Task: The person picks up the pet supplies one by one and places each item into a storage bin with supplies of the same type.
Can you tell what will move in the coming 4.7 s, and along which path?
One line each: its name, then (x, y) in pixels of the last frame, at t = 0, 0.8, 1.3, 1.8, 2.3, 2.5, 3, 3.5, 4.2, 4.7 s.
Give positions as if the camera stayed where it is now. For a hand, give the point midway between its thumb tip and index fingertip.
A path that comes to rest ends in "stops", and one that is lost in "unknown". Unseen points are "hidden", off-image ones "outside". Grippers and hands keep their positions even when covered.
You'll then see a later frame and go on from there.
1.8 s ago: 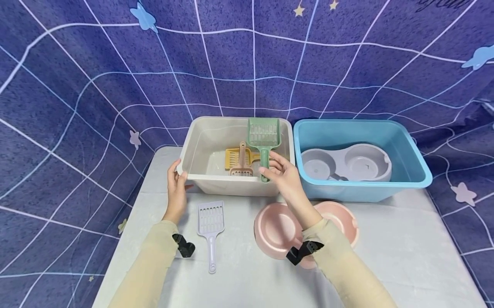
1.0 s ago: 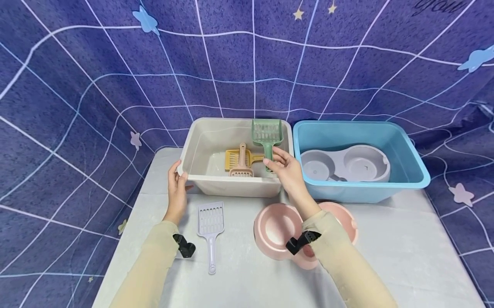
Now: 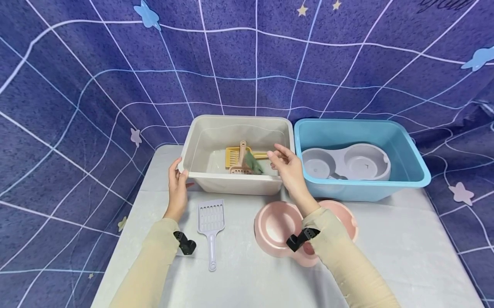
right hand: (267, 148) (264, 155) (251, 171) (234, 189) (226, 202) (223, 209) (213, 229) (210, 247) stops

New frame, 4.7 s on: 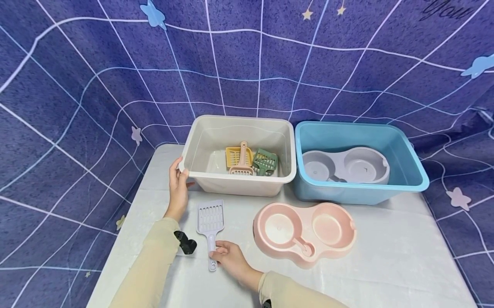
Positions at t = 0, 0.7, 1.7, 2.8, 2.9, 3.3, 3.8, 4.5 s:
lavender litter scoop: (211, 228) (211, 229) (215, 224) (229, 225) (230, 225) (235, 224) (241, 216) (242, 203)
right hand: (207, 249) (207, 249) (215, 246) (230, 248) (231, 249) (237, 249) (243, 242) (245, 229)

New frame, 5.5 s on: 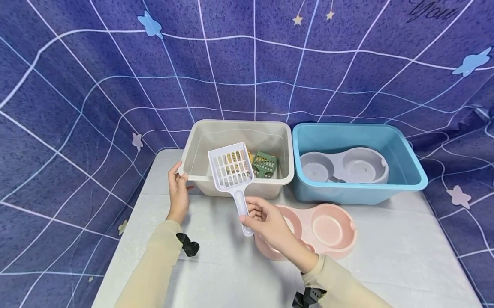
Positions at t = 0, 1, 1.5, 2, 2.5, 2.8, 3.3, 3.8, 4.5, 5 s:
lavender litter scoop: (235, 181) (232, 167) (233, 160) (230, 154) (229, 150) (230, 145) (225, 146) (226, 147) (222, 172) (222, 172)
right hand: (235, 209) (230, 191) (229, 183) (228, 177) (227, 168) (226, 163) (222, 163) (223, 161) (230, 156) (239, 156)

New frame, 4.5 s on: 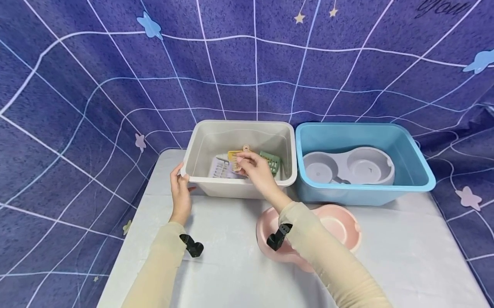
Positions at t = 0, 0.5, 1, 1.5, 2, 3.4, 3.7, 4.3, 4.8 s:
right hand: (232, 157) (240, 157) (254, 158) (272, 162) (293, 166) (358, 172) (374, 172) (402, 174) (421, 174)

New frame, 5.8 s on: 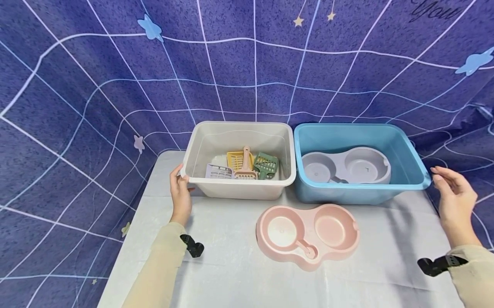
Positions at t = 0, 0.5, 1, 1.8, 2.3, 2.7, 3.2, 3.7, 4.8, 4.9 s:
left hand: (179, 171) (178, 171) (178, 171) (176, 171) (178, 178) (182, 194) (204, 203) (224, 213) (250, 225) (252, 225)
right hand: (431, 171) (424, 177) (419, 180) stops

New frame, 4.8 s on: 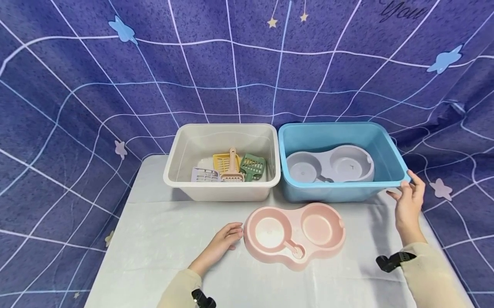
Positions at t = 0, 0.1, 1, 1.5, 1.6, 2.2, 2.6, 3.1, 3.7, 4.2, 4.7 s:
pink double pet bowl: (295, 233) (295, 233) (295, 233) (296, 233) (296, 233) (296, 233) (297, 236) (297, 236) (299, 232) (299, 226) (301, 221)
left hand: (237, 228) (238, 227) (244, 223) (247, 222) (247, 222) (246, 222) (245, 224) (242, 224) (238, 220) (235, 215) (233, 209)

